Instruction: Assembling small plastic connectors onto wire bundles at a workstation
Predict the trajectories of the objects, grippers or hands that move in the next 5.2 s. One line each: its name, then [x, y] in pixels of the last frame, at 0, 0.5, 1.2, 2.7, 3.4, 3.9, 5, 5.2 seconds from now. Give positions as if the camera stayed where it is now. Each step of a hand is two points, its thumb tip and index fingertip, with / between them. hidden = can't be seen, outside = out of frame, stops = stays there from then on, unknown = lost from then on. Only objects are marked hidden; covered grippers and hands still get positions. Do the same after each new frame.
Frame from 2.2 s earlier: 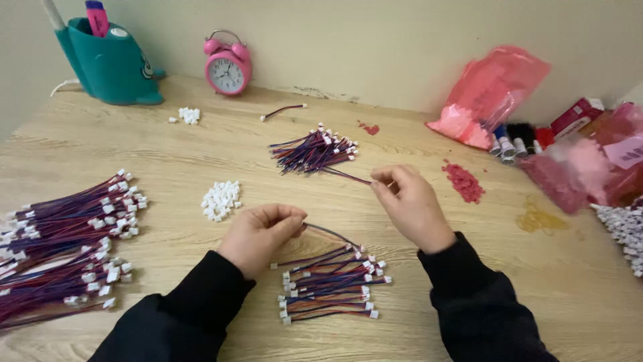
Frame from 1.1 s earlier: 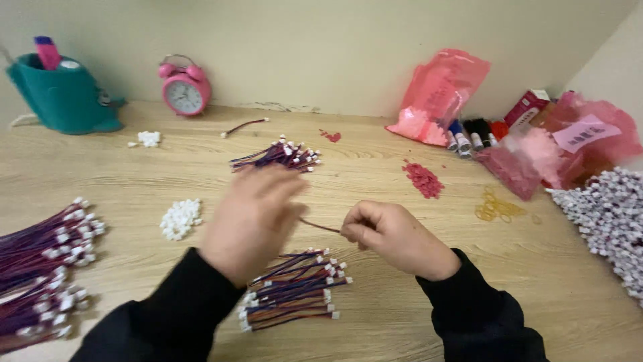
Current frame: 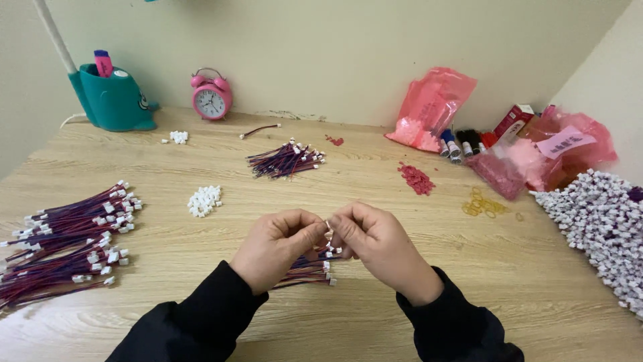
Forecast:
red and blue wire pair: [328, 231] [332, 216] [289, 204] stops
left hand: [325, 228]/[329, 231] [298, 228]/[302, 229] [274, 200]/[281, 198] [278, 205]/[279, 209] [277, 205]/[278, 201] [219, 212]/[217, 210] [268, 197]/[274, 192] [278, 204]/[282, 200]
right hand: [332, 216]/[328, 229] [368, 200]/[367, 212] [292, 204]/[291, 210] [288, 203]/[291, 211] [287, 206]/[285, 210] [291, 204]/[289, 209] [292, 200]/[297, 211] [288, 200]/[290, 208]

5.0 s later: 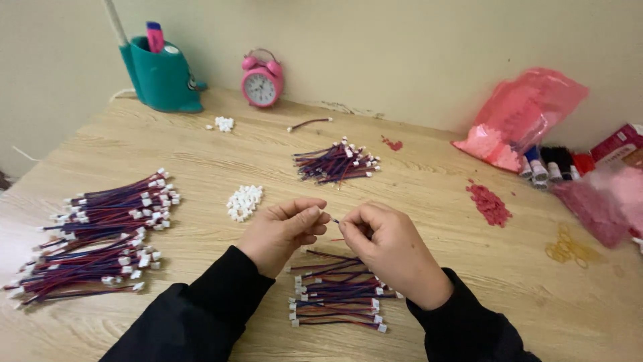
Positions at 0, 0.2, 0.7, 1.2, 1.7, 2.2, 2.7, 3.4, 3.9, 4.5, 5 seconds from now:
red and blue wire pair: [340, 224] [338, 227] [337, 229] [335, 230] [336, 230] [339, 233] [338, 235] [349, 238] [349, 237] [344, 234] [343, 231]
small white plastic connector: [321, 212] [328, 222] [331, 227] [323, 220] [325, 225] [326, 229] [326, 231] [329, 231] stops
left hand: [316, 212]/[322, 205] [325, 221]/[330, 215] [330, 224]/[331, 223] [318, 217]/[325, 213] [319, 224]/[326, 220] [322, 227]/[328, 221] [322, 230]/[328, 224] [322, 228]/[328, 224] [324, 230]/[329, 225] [327, 229]/[332, 223] [329, 230]/[333, 223]
right hand: [345, 225]/[350, 239] [340, 223]/[341, 232] [339, 228]/[338, 236] [338, 230]/[339, 239] [341, 229]/[341, 236] [342, 233]/[345, 241] [345, 238]/[347, 244] [345, 237]/[349, 243] [344, 235]/[349, 240] stops

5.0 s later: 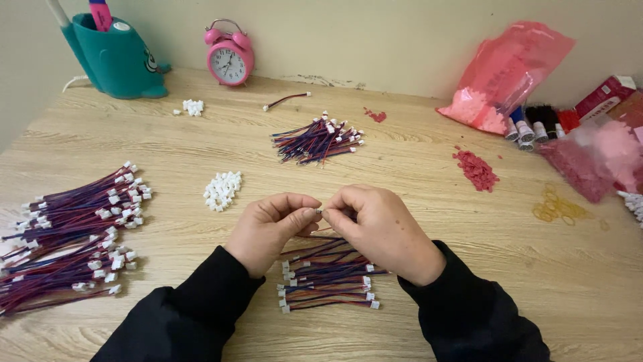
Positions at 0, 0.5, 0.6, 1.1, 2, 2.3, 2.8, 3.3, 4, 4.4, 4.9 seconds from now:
left hand: [314, 211]/[318, 203] [301, 200]/[304, 193] [291, 195]/[293, 186] [311, 206]/[313, 204] [312, 205]/[315, 209] [312, 206]/[315, 213] [311, 206]/[314, 210] [311, 209]/[314, 211] [310, 209]/[314, 215] [307, 205]/[312, 203] [304, 206]/[309, 200]

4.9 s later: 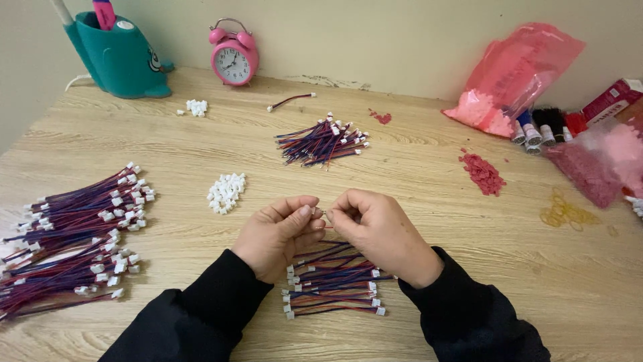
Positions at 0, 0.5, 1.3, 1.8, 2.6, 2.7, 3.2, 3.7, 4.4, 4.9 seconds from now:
small white plastic connector: [313, 211] [316, 214] [319, 214] [324, 218] [321, 214] [319, 209] stops
left hand: [309, 209]/[314, 203] [310, 214]/[316, 208] [314, 215]/[317, 209] [321, 220]/[323, 212] [317, 213]/[320, 206] [313, 210]/[316, 204] [308, 208]/[311, 203] [309, 210]/[314, 205] stops
right hand: [330, 214]/[331, 220] [328, 215]/[331, 221] [328, 219]/[334, 223] [329, 220]/[332, 226] [328, 214]/[326, 219] [326, 211]/[319, 213] [318, 219]/[315, 223] [327, 215]/[334, 222] [331, 215]/[335, 220] [325, 214]/[330, 221]

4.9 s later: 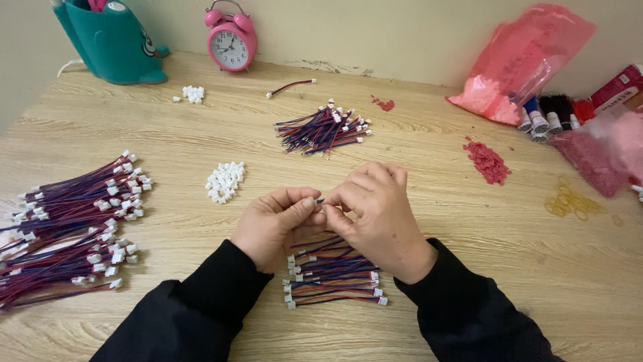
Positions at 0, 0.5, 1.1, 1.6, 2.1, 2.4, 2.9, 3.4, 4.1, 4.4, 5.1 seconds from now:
red and blue wire pair: [329, 203] [338, 204] [342, 237] stops
red and blue wire pair: hidden hidden hidden [372, 117] [367, 194] [378, 216] [372, 182] [336, 179] [314, 192] [308, 196] [304, 191]
left hand: [312, 203]/[316, 198] [310, 204]/[312, 198] [318, 207]/[316, 218] [316, 205]/[317, 212] [365, 212]/[359, 179] [373, 216]/[378, 210] [371, 188]/[375, 187] [297, 200]/[299, 201] [289, 195]/[289, 187] [296, 195]/[296, 194] [289, 190]/[294, 196]
right hand: [326, 204]/[331, 211] [361, 163]/[357, 161] [354, 114]/[348, 105] [382, 109]/[382, 104] [385, 190]/[380, 180] [393, 238]/[396, 230] [386, 185]/[377, 179] [373, 165]/[380, 141] [320, 185]/[318, 196] [317, 193]/[316, 201] [311, 189]/[307, 190]

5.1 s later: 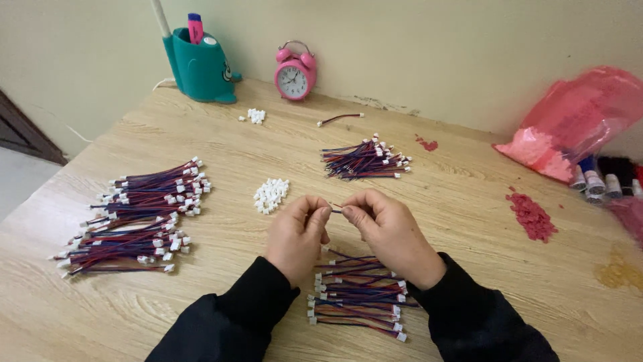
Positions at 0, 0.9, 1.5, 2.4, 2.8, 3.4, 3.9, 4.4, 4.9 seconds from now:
red and blue wire pair: [339, 209] [347, 208] [357, 199] [351, 208] [349, 211] [350, 214] stops
left hand: [325, 206]/[329, 212] [274, 162]/[275, 150] [288, 181]/[290, 179] [291, 219]/[298, 207] [302, 215]/[300, 212] [328, 199]/[337, 193] [330, 204]/[340, 199] [334, 207]/[343, 201] [336, 208]/[345, 203]
right hand: [346, 208]/[342, 209] [354, 207]/[352, 213] [364, 198]/[360, 203] [358, 204]/[353, 210] [354, 208]/[352, 213] [355, 211]/[353, 218] [358, 211]/[356, 216] [358, 211]/[358, 217] [357, 212]/[360, 219]

